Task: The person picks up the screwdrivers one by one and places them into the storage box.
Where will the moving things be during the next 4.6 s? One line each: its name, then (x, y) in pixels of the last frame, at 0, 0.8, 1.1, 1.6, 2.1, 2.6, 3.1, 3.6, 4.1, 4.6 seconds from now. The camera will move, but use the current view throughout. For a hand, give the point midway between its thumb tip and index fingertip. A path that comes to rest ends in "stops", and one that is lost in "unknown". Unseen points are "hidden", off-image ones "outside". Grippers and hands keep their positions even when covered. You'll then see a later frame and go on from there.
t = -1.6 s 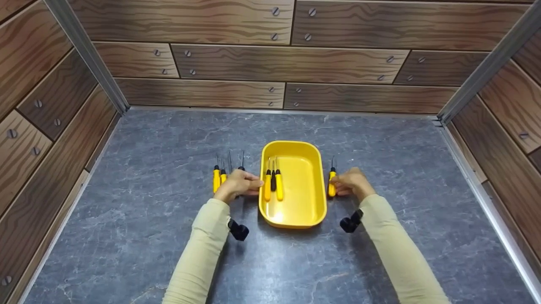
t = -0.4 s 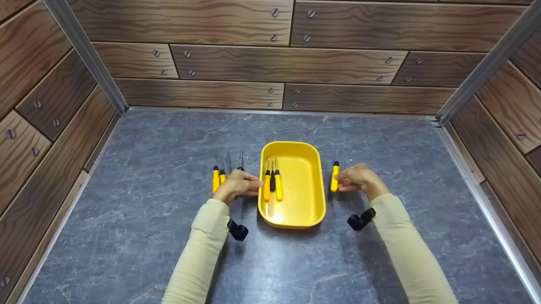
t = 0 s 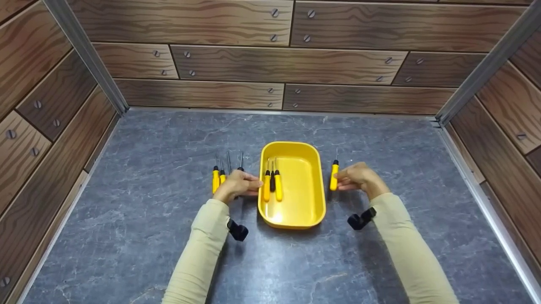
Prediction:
small yellow screwdriver with black collar: (335, 171) (331, 168) (327, 167) (324, 165) (319, 166) (313, 166) (309, 165) (303, 166) (297, 168) (293, 171)
right hand: (339, 181) (335, 178) (333, 177) (329, 175) (324, 176) (319, 177) (315, 177) (310, 178) (305, 179) (301, 182)

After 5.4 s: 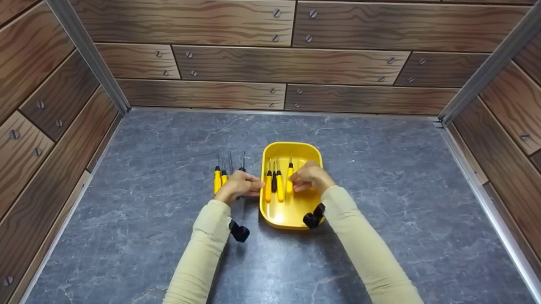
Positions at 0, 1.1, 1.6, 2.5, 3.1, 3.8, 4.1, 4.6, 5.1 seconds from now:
right hand: (298, 183) (297, 185) (295, 187) (293, 189) (296, 189) (297, 182) (299, 180) (307, 179) (320, 179)

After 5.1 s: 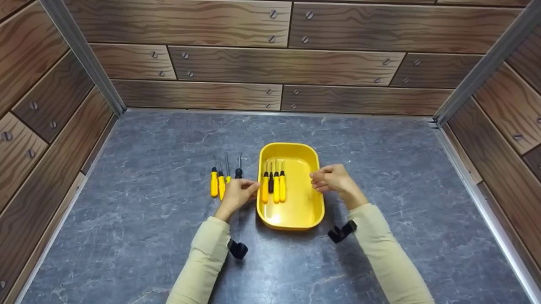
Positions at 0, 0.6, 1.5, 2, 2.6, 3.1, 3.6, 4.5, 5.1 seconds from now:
left hand: (269, 187) (262, 189) (240, 183) (230, 184) (220, 186) stops
right hand: (317, 180) (325, 185) (324, 188) stops

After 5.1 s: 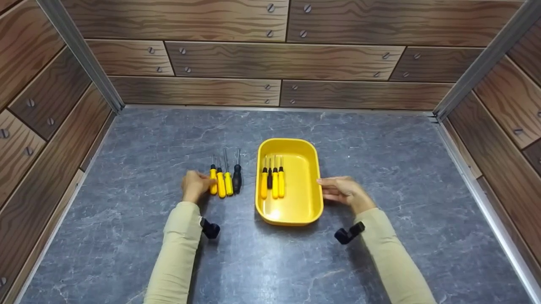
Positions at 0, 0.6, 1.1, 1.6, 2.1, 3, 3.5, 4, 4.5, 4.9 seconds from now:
larger yellow screwdriver with black collar: (213, 173) (211, 170) (215, 168) (219, 167) (225, 166) (233, 166) (237, 165) (244, 165) (251, 163) (257, 163)
left hand: (222, 183) (222, 182) (226, 180) (229, 178) (234, 177) (241, 177) (247, 177) (252, 176) (260, 175) (266, 174)

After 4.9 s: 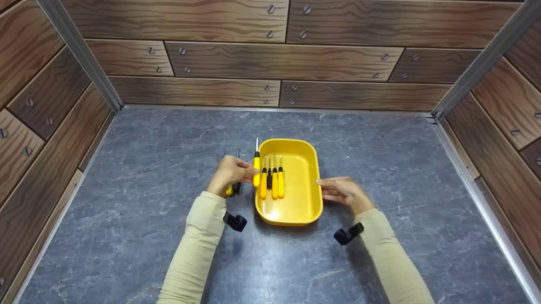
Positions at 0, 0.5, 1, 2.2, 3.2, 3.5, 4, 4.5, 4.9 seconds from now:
larger yellow screwdriver with black collar: (257, 163) (265, 160) (275, 156) (292, 164) (302, 174) (305, 175) (305, 177) stops
left hand: (265, 174) (273, 170) (282, 167) (298, 175) (307, 180) (310, 182) (311, 185) (312, 188) (311, 190)

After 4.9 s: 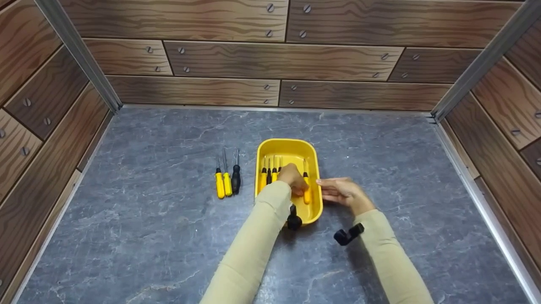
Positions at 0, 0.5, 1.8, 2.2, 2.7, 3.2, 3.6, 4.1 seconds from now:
left hand: (311, 190) (309, 188) (310, 182) (304, 181) (301, 183) (294, 179) (288, 177) (276, 171)

